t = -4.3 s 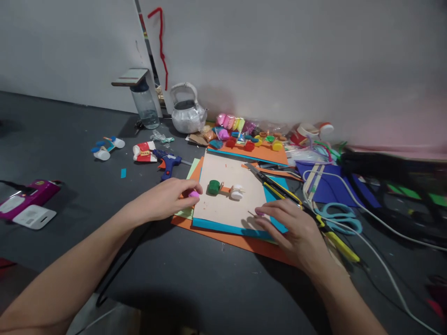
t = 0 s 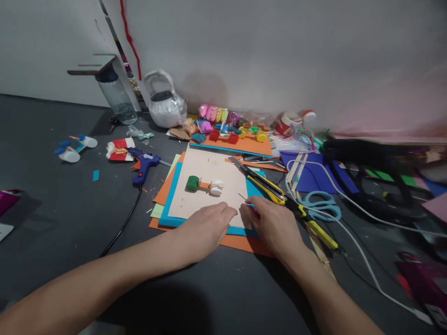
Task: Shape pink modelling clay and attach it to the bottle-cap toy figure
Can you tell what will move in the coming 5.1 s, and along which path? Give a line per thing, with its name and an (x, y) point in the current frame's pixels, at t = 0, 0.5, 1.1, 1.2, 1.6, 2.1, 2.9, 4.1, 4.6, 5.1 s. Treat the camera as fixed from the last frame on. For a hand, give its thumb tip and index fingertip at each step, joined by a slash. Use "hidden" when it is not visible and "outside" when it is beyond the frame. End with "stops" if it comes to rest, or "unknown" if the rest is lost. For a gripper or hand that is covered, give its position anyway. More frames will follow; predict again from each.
pink clay lump: (249, 206) hidden hidden hidden hidden (243, 217) (229, 221) hidden hidden hidden
blue paper sheet with folded edge: (180, 222) (165, 218) stops
left hand: (227, 222)/(232, 222) (239, 225)/(236, 221) (235, 214)/(235, 204) (235, 214)/(235, 205) (229, 200)/(231, 197) (236, 229)/(235, 218) (235, 222)/(242, 224) (201, 189)/(240, 199) (184, 183)/(232, 189) (183, 182)/(229, 188)
right hand: (247, 205)/(249, 209) (251, 208)/(252, 209) (253, 199)/(255, 200) (253, 199)/(255, 202) (252, 204)/(254, 212) (236, 213)/(228, 214) (234, 222)/(219, 205) (210, 231)/(202, 207) (203, 243)/(195, 213) (201, 247)/(194, 213)

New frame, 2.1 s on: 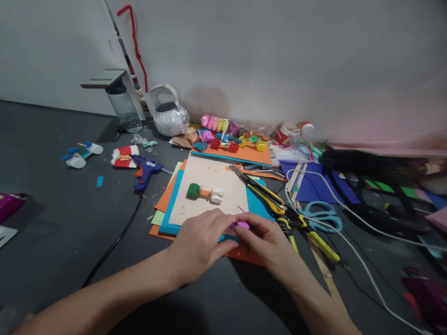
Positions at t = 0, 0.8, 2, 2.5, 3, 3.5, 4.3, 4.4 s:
pink clay lump: (242, 226) (228, 230) hidden hidden hidden hidden (233, 232) (229, 233)
left hand: (235, 238)/(234, 227) (233, 231)/(241, 233) (201, 197)/(239, 208) (185, 191)/(231, 198) (184, 190)/(228, 197) (188, 191)/(236, 201) (227, 230)/(235, 214) (228, 229)/(236, 216)
right hand: (235, 222)/(227, 223) (233, 231)/(219, 213) (210, 239)/(202, 215) (202, 252)/(194, 221) (200, 256)/(194, 221) (213, 238)/(204, 209) (238, 226)/(228, 200) (237, 227)/(226, 205)

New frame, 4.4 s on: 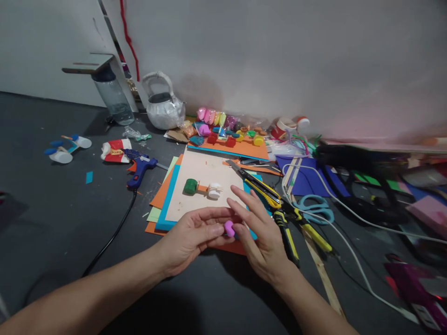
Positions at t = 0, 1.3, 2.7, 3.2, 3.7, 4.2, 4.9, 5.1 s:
pink clay lump: (229, 229) hidden (223, 222) (226, 221) (223, 228) (226, 227) (230, 226) (231, 226)
blue and white bottle-cap toy figure: (68, 148) (68, 148) (63, 147) (70, 143) (200, 137) (249, 148) (254, 147) (254, 147)
left hand: (229, 225)/(236, 211) (187, 187)/(227, 194) (56, 154)/(46, 152) (67, 152)/(58, 150) (191, 143)/(189, 135) (241, 147)/(239, 141) (248, 146)/(245, 139) (242, 152)/(242, 149)
right hand: (237, 222)/(226, 200) (205, 245)/(190, 224) (229, 231)/(221, 219) (230, 228)/(221, 219) (229, 231)/(219, 222) (222, 237)/(214, 229) (218, 239)/(214, 229) (232, 228)/(224, 222)

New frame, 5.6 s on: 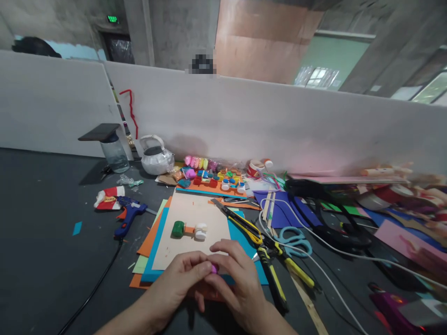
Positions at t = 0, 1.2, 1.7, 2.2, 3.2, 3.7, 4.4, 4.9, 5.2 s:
pink clay lump: (213, 269) (207, 271) (207, 269) (206, 270) (205, 273) (206, 277) (209, 281) (205, 273) (202, 272)
left hand: (217, 261)/(221, 273) (211, 264)/(218, 264) (208, 263)/(217, 265) (205, 262)/(216, 262) (208, 267)/(218, 269) (209, 272)/(215, 273) (211, 278)/(217, 276) (208, 269)/(210, 277) (210, 275)/(213, 277)
right hand: (211, 274)/(206, 259) (204, 280)/(197, 255) (209, 270)/(198, 257) (202, 276)/(192, 249) (206, 275)/(196, 259) (202, 279)/(194, 266) (203, 283)/(196, 269) (200, 281)/(196, 249) (196, 287)/(193, 248)

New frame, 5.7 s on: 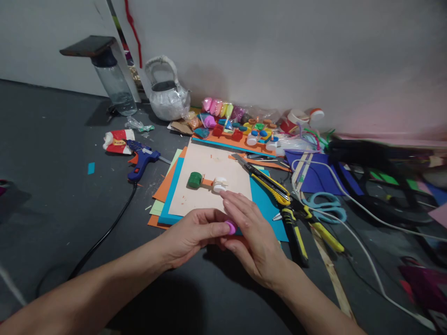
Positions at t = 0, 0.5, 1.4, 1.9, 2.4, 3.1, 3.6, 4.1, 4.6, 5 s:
left hand: (237, 228)/(239, 228) (235, 226)/(237, 223) (237, 231)/(242, 231) (237, 228)/(243, 232) (235, 228)/(239, 228) (235, 227)/(238, 233) (240, 232)/(241, 236) (238, 230)/(241, 237) (237, 232)/(240, 236) (239, 233)/(243, 230)
right hand: (225, 241)/(220, 202) (224, 234)/(214, 210) (224, 240)/(213, 218) (224, 242)/(212, 223) (221, 240)/(212, 216) (227, 235)/(213, 214) (226, 240)/(217, 222) (226, 239)/(223, 226) (225, 236)/(219, 220) (228, 233)/(223, 221)

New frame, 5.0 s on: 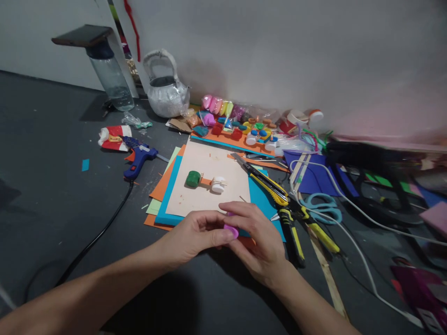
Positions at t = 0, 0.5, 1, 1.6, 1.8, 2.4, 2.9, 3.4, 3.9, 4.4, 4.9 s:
pink clay lump: (232, 232) (232, 234) (230, 234) (228, 230) (229, 232) (227, 225) (225, 221) (230, 227) (233, 229) (230, 229) (230, 232)
left hand: (237, 234)/(241, 231) (236, 231)/(238, 235) (234, 231)/(237, 236) (235, 230)/(238, 236) (235, 229)/(238, 233) (232, 223)/(235, 229) (229, 218)/(230, 227) (234, 225)/(235, 230) (241, 227)/(238, 234) (240, 229)/(238, 232) (237, 231)/(239, 234)
right hand: (226, 234)/(221, 222) (225, 234)/(221, 223) (223, 235)/(219, 221) (223, 234)/(217, 219) (223, 233)/(216, 217) (225, 232)/(216, 202) (216, 234)/(218, 195) (221, 233)/(220, 218) (227, 230)/(223, 221) (226, 230)/(221, 221) (223, 233)/(221, 221)

